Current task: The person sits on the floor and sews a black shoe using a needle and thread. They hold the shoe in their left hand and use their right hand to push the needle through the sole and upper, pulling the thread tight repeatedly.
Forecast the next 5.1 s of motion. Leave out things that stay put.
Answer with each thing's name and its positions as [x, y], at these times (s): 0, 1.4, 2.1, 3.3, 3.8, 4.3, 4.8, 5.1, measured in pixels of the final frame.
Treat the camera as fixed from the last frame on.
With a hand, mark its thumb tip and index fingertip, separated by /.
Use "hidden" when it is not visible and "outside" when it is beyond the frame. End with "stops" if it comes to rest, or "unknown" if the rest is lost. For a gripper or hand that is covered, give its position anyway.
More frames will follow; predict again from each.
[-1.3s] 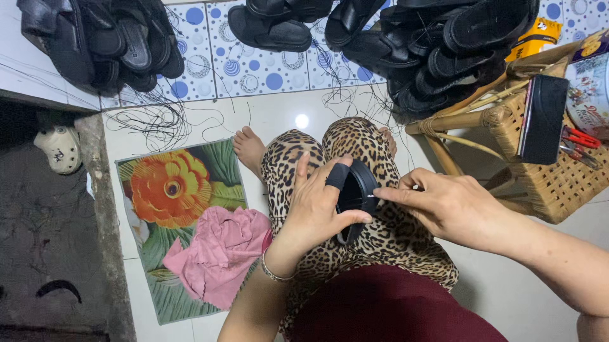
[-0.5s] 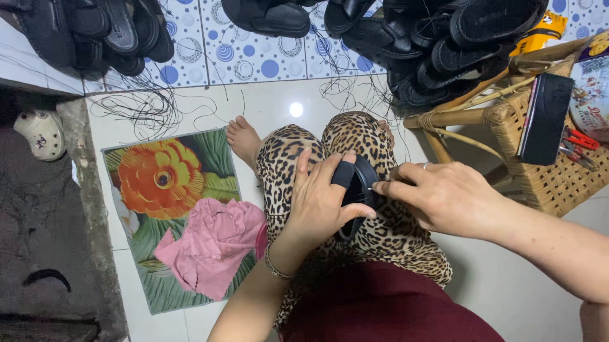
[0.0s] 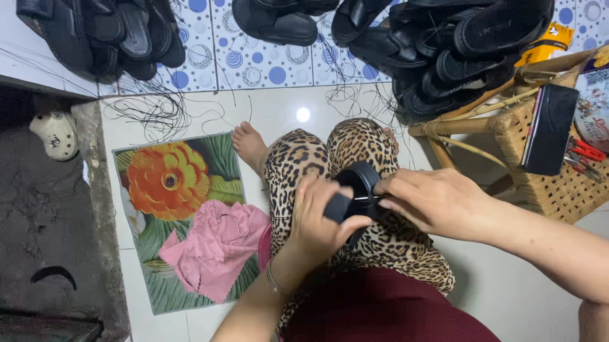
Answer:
sewing awl needle: [377, 197] [380, 199] [447, 193] [384, 228] [604, 112] [414, 218] [402, 182] [417, 202]
black sewing thread: hidden [353, 205] [412, 194] [350, 211] [421, 178] [278, 194] [313, 191] [322, 193]
left hand: [373, 221]/[349, 189] [345, 197]/[351, 190] [331, 184]/[334, 159] [349, 218]/[350, 200] [335, 238]/[301, 247] [238, 173]/[266, 162] [255, 164]/[278, 160] [356, 212]/[349, 191]
right hand: [384, 202]/[383, 194] [390, 204]/[384, 198] [459, 207]/[427, 182] [359, 222]/[355, 210] [587, 89]/[591, 95] [396, 219]/[393, 223] [393, 163]/[394, 185] [380, 203]/[375, 195]

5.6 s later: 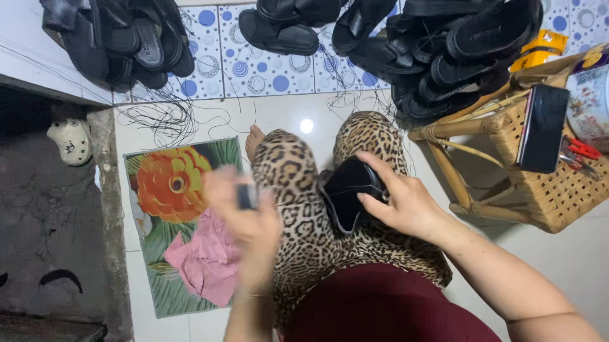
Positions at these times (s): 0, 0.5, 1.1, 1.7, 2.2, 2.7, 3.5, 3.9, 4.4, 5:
black sandal: [350, 193] [350, 181] [357, 179] [358, 175] [354, 172] [354, 175] [358, 182] [358, 181] [357, 180] [354, 176]
sewing awl needle: [386, 196] [390, 194] [394, 192] [404, 183] [370, 181] [377, 183] [392, 189] [401, 188] [375, 184] [383, 185]
left hand: [274, 181]/[256, 169] [265, 225]/[261, 218] [363, 208]/[343, 155] [369, 202]/[353, 146] [369, 197]/[348, 143] [352, 198]/[343, 200] [358, 178]/[367, 161] [366, 173]/[368, 158] [369, 173]/[345, 166] [362, 205]/[362, 201]
right hand: [364, 202]/[362, 155] [360, 193]/[355, 147] [405, 205]/[381, 188] [416, 194]/[389, 186] [380, 182]/[374, 179] [383, 191]/[377, 179] [403, 203]/[379, 187] [418, 210]/[382, 186] [383, 189]/[386, 188] [383, 193]/[380, 178]

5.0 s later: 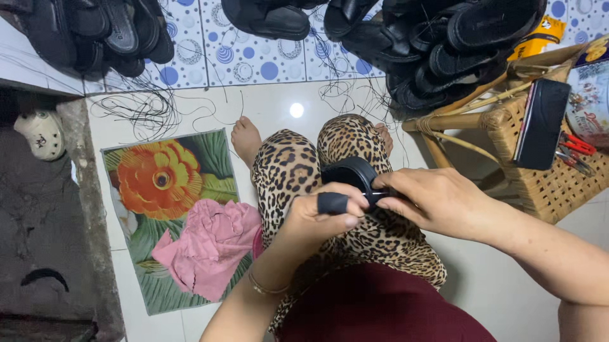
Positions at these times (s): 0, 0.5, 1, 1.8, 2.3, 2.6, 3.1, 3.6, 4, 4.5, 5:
sewing awl needle: [381, 194] [380, 194] [378, 194] [392, 197] [411, 206] [445, 203] [427, 204] [532, 146] [396, 205] [392, 193] [416, 167]
black sewing thread: hidden [349, 196] [357, 198] [369, 200] [386, 205] [381, 200] [348, 196] [411, 176] [352, 201] [313, 193] [331, 199]
left hand: [360, 220]/[360, 215] [350, 197]/[343, 190] [352, 221]/[345, 224] [351, 198]/[346, 198] [347, 190]/[348, 174] [344, 184]/[334, 164] [319, 176]/[314, 162] [321, 210]/[307, 233] [291, 191]/[324, 189] [219, 167]/[251, 172] [272, 183]/[262, 181]
right hand: [381, 203]/[378, 187] [381, 203]/[377, 189] [382, 208]/[378, 190] [437, 206]/[391, 190] [423, 175]/[429, 194] [415, 209]/[409, 202] [402, 213]/[395, 220] [525, 116]/[522, 123] [385, 208]/[377, 191] [384, 175]/[381, 195] [395, 192]/[385, 155]

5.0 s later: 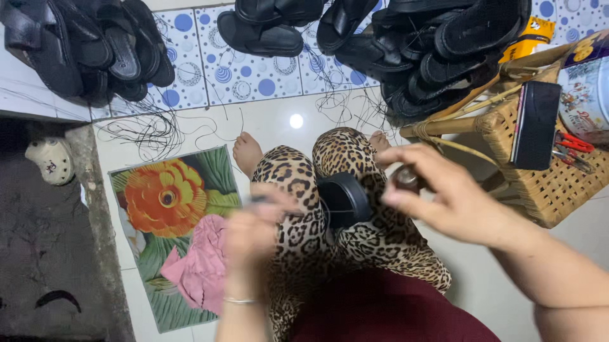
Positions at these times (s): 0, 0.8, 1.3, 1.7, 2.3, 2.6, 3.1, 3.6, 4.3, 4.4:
sewing awl needle: [405, 178] [388, 200] [370, 198] [373, 197] [380, 201] [437, 190] [409, 198] [404, 191] [406, 210] [407, 209]
black sewing thread: [328, 211] hidden hidden hidden [358, 203] [394, 195] [348, 207] [349, 210] [264, 216] [326, 207]
left hand: [269, 198]/[260, 196] [362, 219]/[337, 177] [364, 213]/[338, 166] [347, 219]/[340, 209] [353, 214]/[346, 189] [339, 201]/[332, 178] [326, 196]/[332, 182] [320, 216]/[332, 208] [216, 196]/[241, 192] [206, 189]/[231, 188]
right hand: [387, 202]/[375, 167] [420, 211]/[372, 198] [371, 204]/[376, 199] [379, 209]/[382, 194] [390, 215]/[375, 197] [454, 199]/[418, 186] [399, 209]/[400, 222] [396, 181]/[398, 185] [383, 213]/[378, 215] [379, 210]/[375, 223]

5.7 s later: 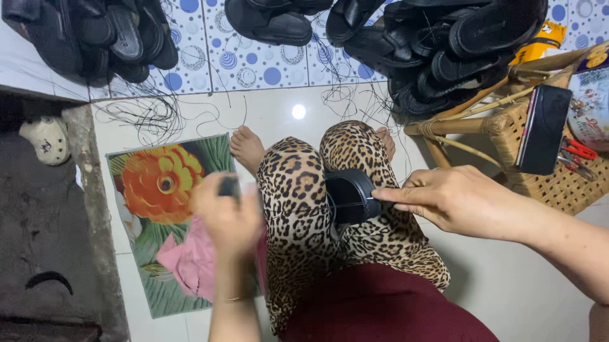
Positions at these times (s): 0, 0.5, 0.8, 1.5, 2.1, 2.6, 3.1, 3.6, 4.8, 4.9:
sewing awl needle: [394, 198] [390, 193] [370, 194] [382, 195] [460, 180] [466, 191] [429, 196] [373, 218] [394, 184] [395, 179]
black sewing thread: [341, 205] [346, 203] [350, 202] [358, 199] [352, 198] [350, 200] [347, 202] [350, 211] [318, 200] [318, 198]
left hand: [248, 184]/[239, 179] [378, 215]/[352, 175] [378, 214]/[350, 167] [354, 208]/[356, 194] [326, 191]/[328, 167] [330, 189]/[332, 175] [327, 187]/[324, 174] [352, 214]/[347, 191] [235, 182]/[261, 189] [247, 186]/[273, 186]
right hand: [405, 211]/[374, 192] [424, 197]/[377, 187] [376, 199]/[379, 192] [386, 207]/[384, 189] [453, 194]/[424, 165] [441, 205]/[430, 205] [399, 210]/[395, 189] [357, 224]/[351, 212] [382, 161]/[379, 191] [383, 158]/[381, 183]

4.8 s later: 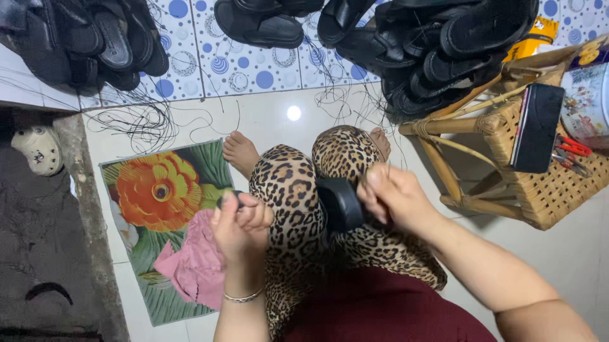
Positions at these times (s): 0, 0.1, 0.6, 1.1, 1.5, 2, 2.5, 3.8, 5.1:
black sandal: [339, 204] [339, 204] [339, 204] [344, 209] [351, 205] [348, 200] [348, 195] [340, 197] [342, 194]
sewing awl needle: [384, 192] [385, 186] [407, 185] [395, 222] [391, 232] [393, 221] [398, 214] [377, 216] [424, 213]
black sewing thread: [309, 209] [309, 207] [265, 215] [339, 223] hidden hidden hidden [352, 223] [378, 213]
left hand: [225, 192]/[252, 199] [238, 196]/[264, 196] [210, 210]/[213, 218] [273, 220]/[258, 210] [284, 245]/[285, 251] [363, 243]/[337, 202] [372, 236]/[347, 186] [349, 226]/[349, 227] [353, 218]/[350, 190]
right hand: [372, 169]/[370, 199] [373, 165]/[372, 190] [370, 195]/[363, 168] [372, 222]/[365, 183] [360, 240]/[365, 199] [408, 232]/[381, 219] [417, 228]/[377, 213] [379, 224]/[372, 209] [402, 216]/[406, 231]

